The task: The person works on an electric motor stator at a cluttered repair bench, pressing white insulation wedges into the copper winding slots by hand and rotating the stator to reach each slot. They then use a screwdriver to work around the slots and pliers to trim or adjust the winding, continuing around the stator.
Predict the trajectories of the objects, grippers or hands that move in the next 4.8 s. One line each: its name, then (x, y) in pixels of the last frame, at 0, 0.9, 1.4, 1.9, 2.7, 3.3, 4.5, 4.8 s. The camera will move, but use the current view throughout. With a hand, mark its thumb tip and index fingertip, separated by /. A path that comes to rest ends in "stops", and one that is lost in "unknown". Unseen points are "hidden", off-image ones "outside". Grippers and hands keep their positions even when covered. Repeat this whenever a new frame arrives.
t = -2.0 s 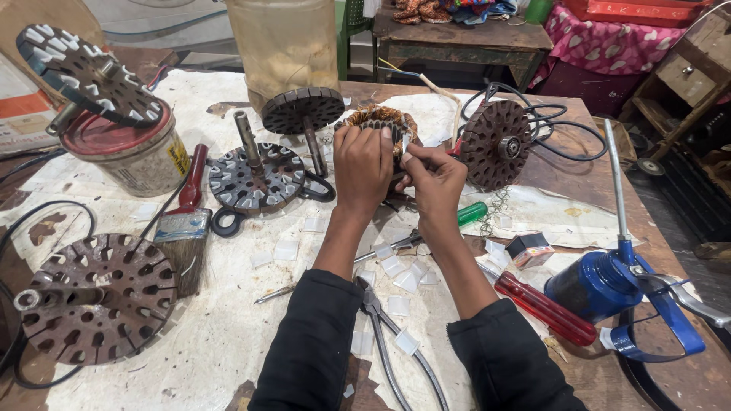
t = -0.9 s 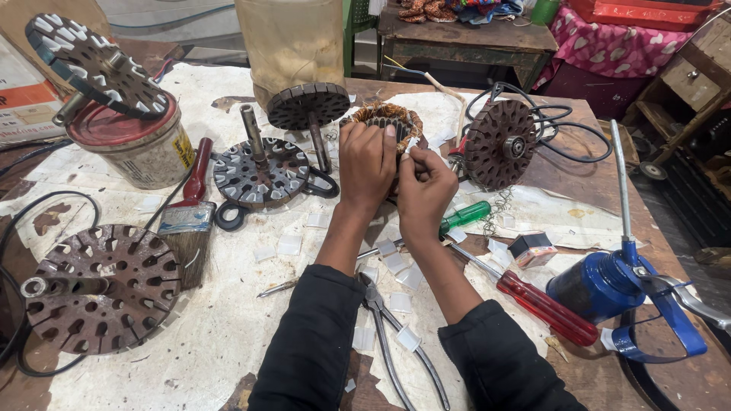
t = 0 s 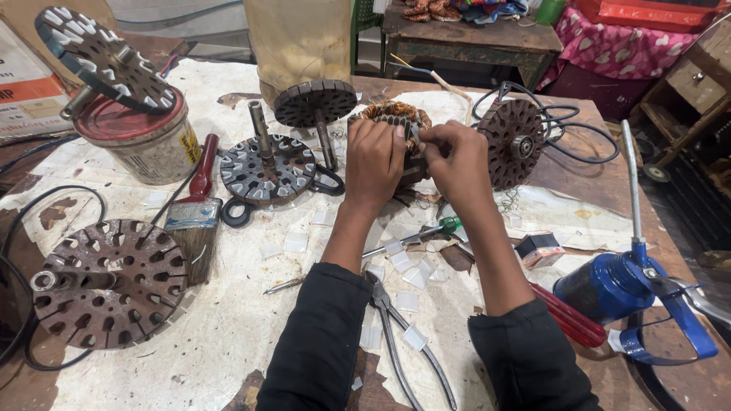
copper-wound motor stator: (394, 137) (399, 136) (404, 136) (408, 136) (411, 138) (416, 141) stops
left hand: (401, 127)/(396, 144) (407, 133)/(417, 114) (408, 136)/(420, 117) (411, 135)/(420, 117) (414, 136)/(422, 122) (413, 137)/(419, 119) (424, 133)/(418, 135) (428, 134)/(421, 137)
right hand: (427, 143)/(423, 133) (423, 141)/(418, 135) (427, 141)/(423, 133) (435, 142)/(431, 135) (437, 138)/(430, 132) (461, 135)/(456, 127) (443, 135)/(442, 130) (448, 135)/(448, 129)

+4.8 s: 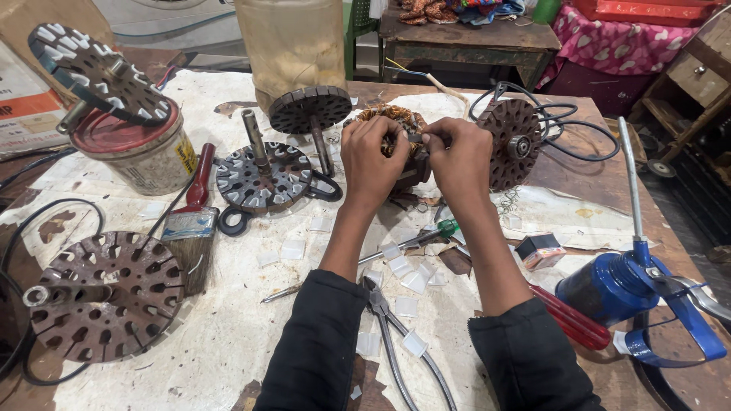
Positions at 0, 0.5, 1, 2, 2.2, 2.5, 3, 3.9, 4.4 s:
right hand: (427, 133)/(426, 127) (431, 138)/(433, 134) stops

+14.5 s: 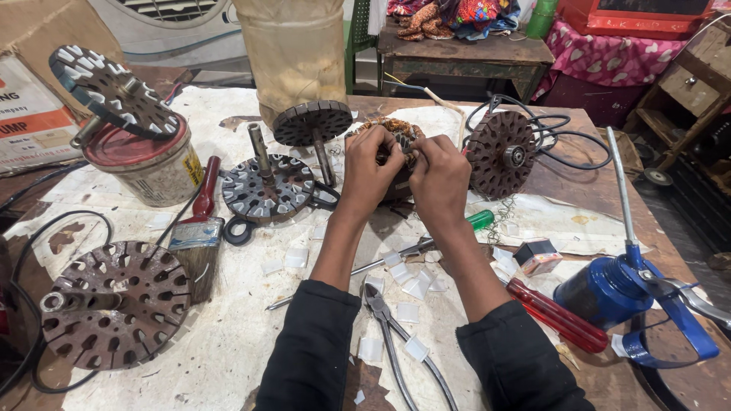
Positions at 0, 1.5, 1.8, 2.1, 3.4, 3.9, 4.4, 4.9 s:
short dark metal blade: (412, 150) (441, 138) (428, 138) (423, 135) (425, 134) (408, 147) stops
left hand: (398, 148)/(390, 149) (424, 165)/(412, 148) (420, 165)/(411, 149) (403, 169)/(395, 155) (413, 154)/(400, 151) (387, 127)/(387, 129) (397, 143)/(387, 142) (398, 142)/(388, 142)
right hand: (422, 152)/(413, 144) (448, 145)/(449, 143) (433, 147)/(435, 144) (428, 144)/(427, 142) (429, 145)/(427, 142) (421, 151)/(419, 141) stops

